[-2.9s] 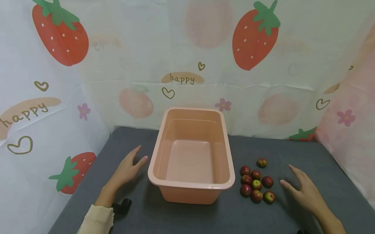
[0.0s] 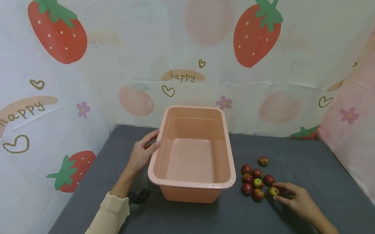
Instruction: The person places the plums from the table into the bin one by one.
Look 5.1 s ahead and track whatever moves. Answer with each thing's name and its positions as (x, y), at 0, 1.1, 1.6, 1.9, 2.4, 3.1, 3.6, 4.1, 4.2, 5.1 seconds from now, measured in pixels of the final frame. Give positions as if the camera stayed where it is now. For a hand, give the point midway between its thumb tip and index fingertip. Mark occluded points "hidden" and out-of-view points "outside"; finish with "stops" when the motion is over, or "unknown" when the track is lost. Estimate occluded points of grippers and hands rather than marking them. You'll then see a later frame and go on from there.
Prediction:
yellow-red plum: (274, 192) (267, 141) (251, 125) (241, 118) (221, 114) (206, 117) (201, 121) (197, 127) (197, 129) (202, 143)
right hand: (264, 186) (259, 139) (245, 126) (234, 119) (215, 115) (201, 119) (195, 124) (191, 130) (191, 133) (201, 141)

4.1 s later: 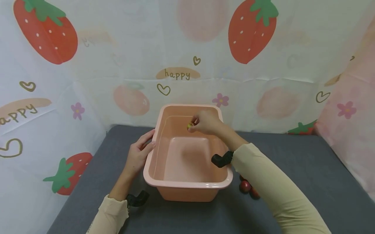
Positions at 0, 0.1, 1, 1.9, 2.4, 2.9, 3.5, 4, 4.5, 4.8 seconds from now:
yellow-red plum: (191, 127) (192, 129) (197, 143) (197, 156) stops
right hand: (188, 129) (188, 132) (197, 139) (193, 129) (200, 127) (215, 128) (239, 142) (253, 154) (258, 163) (259, 166)

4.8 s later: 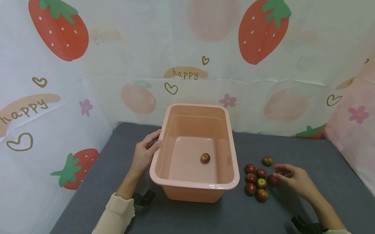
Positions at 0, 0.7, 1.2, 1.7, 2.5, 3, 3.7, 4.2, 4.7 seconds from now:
dark red plum: (273, 181) (273, 181) (273, 180) (273, 179) (273, 179) (273, 179) (275, 175) (276, 159) (272, 141)
right hand: (264, 168) (264, 172) (263, 174) (263, 175) (263, 175) (263, 175) (266, 169) (267, 154) (263, 138)

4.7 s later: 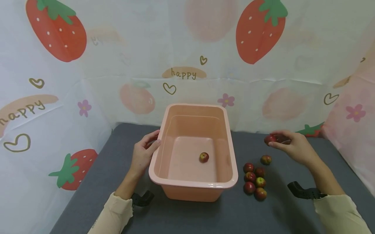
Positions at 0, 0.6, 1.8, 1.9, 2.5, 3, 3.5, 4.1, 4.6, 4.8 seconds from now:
dark red plum: (270, 140) (260, 128) (224, 105) (221, 105) (211, 110) (209, 119) (205, 128) (215, 141) stops
right hand: (262, 137) (253, 127) (215, 106) (213, 107) (201, 113) (199, 122) (196, 131) (201, 135) (195, 128) (197, 121)

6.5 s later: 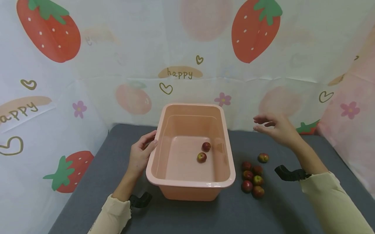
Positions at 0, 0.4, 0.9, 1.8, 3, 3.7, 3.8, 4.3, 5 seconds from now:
green-red plum: (264, 158) (264, 158) (264, 158) (264, 158) (262, 158) (262, 156) (263, 154) (258, 139) (239, 119)
right hand: (247, 123) (253, 131) (256, 140) (254, 150) (254, 154) (254, 153) (254, 150) (250, 136) (233, 118)

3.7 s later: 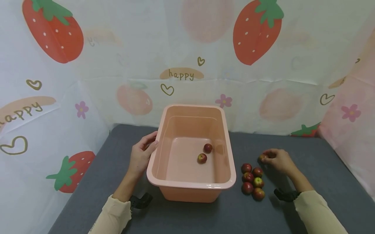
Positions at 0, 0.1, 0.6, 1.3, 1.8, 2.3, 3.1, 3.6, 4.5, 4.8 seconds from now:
green-red plum: (263, 158) (263, 156) (259, 140) (240, 121) (221, 110) (204, 110) (195, 124) (197, 131) (199, 151) (199, 151)
right hand: (255, 154) (255, 152) (251, 137) (234, 119) (215, 110) (200, 110) (191, 124) (195, 131) (195, 133) (196, 128)

